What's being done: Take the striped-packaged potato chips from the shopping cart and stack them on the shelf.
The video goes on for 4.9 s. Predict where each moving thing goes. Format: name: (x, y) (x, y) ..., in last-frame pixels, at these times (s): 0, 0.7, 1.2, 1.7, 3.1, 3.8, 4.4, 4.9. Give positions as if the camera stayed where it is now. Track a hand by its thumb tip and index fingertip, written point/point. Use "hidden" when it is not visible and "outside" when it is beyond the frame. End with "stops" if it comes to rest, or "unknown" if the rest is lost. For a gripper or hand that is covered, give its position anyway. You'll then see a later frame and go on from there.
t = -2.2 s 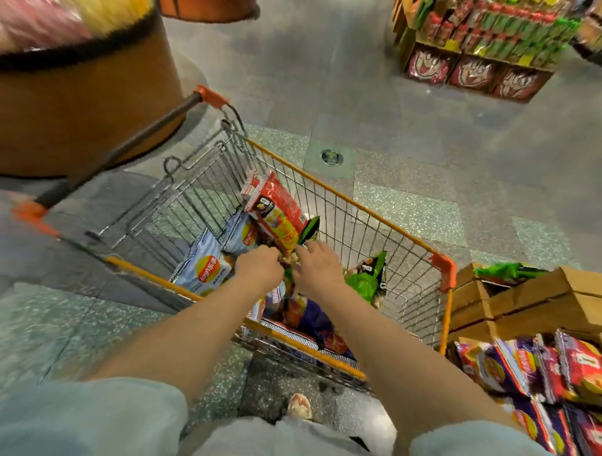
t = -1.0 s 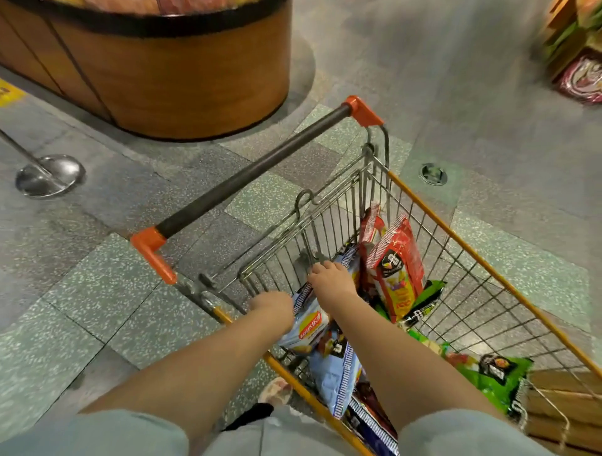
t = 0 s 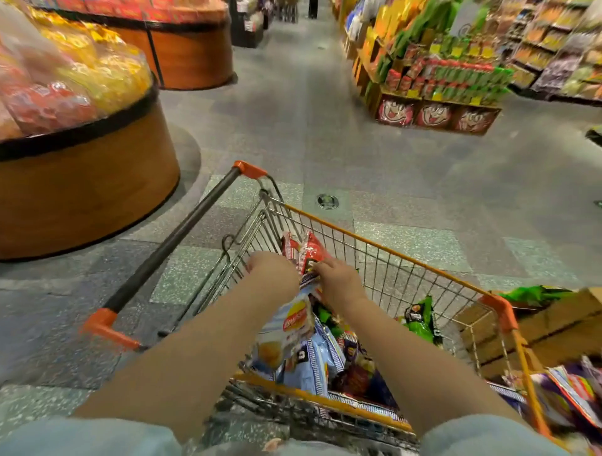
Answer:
blue striped Lay's chip bag: (285, 329) outside outside outside outside outside outside outside
left hand: (281, 275)/(277, 271) (588, 345)/(588, 331) outside unknown
right hand: (325, 301)/(316, 281) outside unknown

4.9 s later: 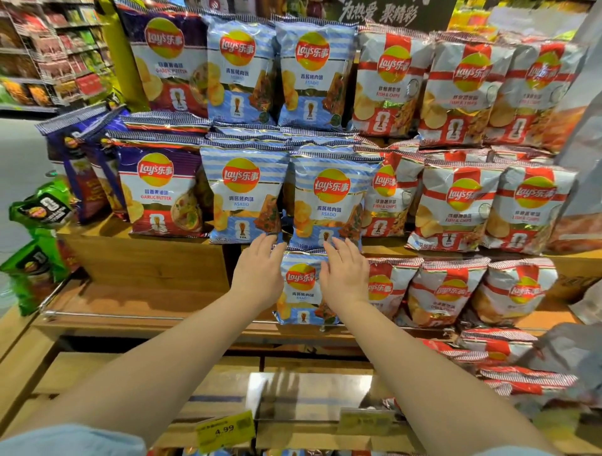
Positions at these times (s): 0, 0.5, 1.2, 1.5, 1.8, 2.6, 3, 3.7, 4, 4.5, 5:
left hand: (281, 263)/(282, 232) (245, 310)/(236, 260) outside/(56, 396) outside unknown
right hand: (324, 259)/(327, 238) (253, 284)/(265, 257) (121, 441)/(148, 366) outside unknown

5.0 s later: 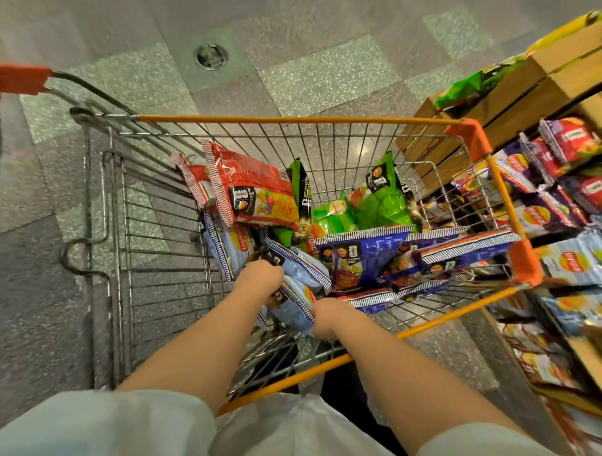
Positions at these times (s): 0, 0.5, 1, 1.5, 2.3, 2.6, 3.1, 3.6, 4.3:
blue striped Lay's chip bag: (293, 304) (279, 295) (349, 279) outside outside outside outside outside outside
left hand: (274, 268)/(270, 277) (253, 236)/(245, 250) (410, 204)/(358, 216) outside outside outside outside outside outside
right hand: (312, 326)/(319, 317) (298, 299)/(307, 300) (367, 303)/(361, 293) outside outside outside outside outside outside

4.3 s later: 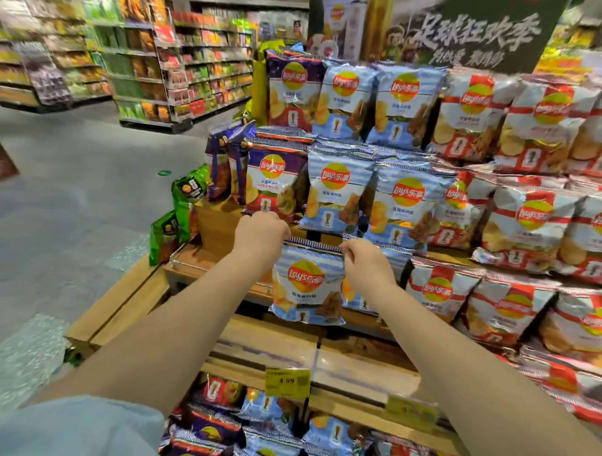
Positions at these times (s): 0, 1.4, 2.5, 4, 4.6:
blue striped Lay's chip bag: (309, 283) (307, 262) (307, 262) (307, 262) hidden
left hand: (277, 230)/(287, 226) (293, 234)/(298, 222) (271, 326)/(269, 271) unknown
right hand: (347, 246)/(339, 243) (333, 242)/(335, 236) (285, 315)/(309, 277) unknown

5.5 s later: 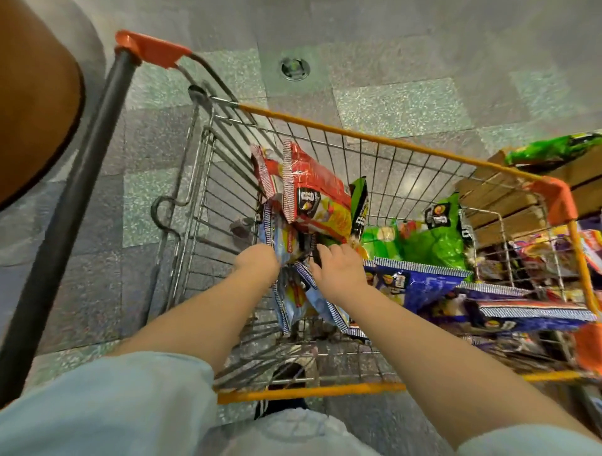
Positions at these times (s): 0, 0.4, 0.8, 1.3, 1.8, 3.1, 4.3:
blue striped Lay's chip bag: (280, 239) (280, 237) (275, 244) (307, 320) hidden hidden hidden
left hand: (266, 260)/(261, 261) (262, 257)/(259, 260) (267, 248)/(257, 251) (298, 278)/(287, 270) outside/(536, 356) outside unknown
right hand: (310, 258)/(321, 240) (309, 263)/(320, 241) (309, 267)/(316, 244) (369, 318)/(376, 287) outside unknown

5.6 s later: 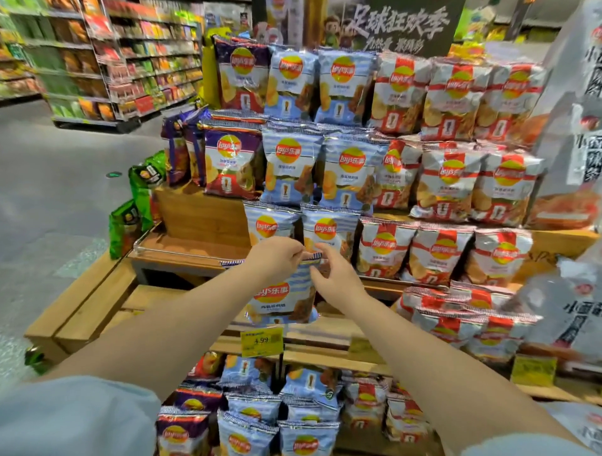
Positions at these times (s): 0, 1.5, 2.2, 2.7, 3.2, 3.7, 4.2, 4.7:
blue striped Lay's chip bag: (277, 291) (316, 302) (319, 290) stops
left hand: (303, 247)/(298, 255) (289, 272)/(293, 272) (290, 261)/(288, 257) (307, 264)/(303, 237) (303, 296)/(295, 262) (260, 424)/(249, 365) outside unknown
right hand: (311, 262)/(312, 242) (352, 278)/(345, 279) (352, 270)/(356, 269) (332, 265)/(344, 251) (319, 292)/(333, 273) (282, 417)/(301, 368) outside unknown

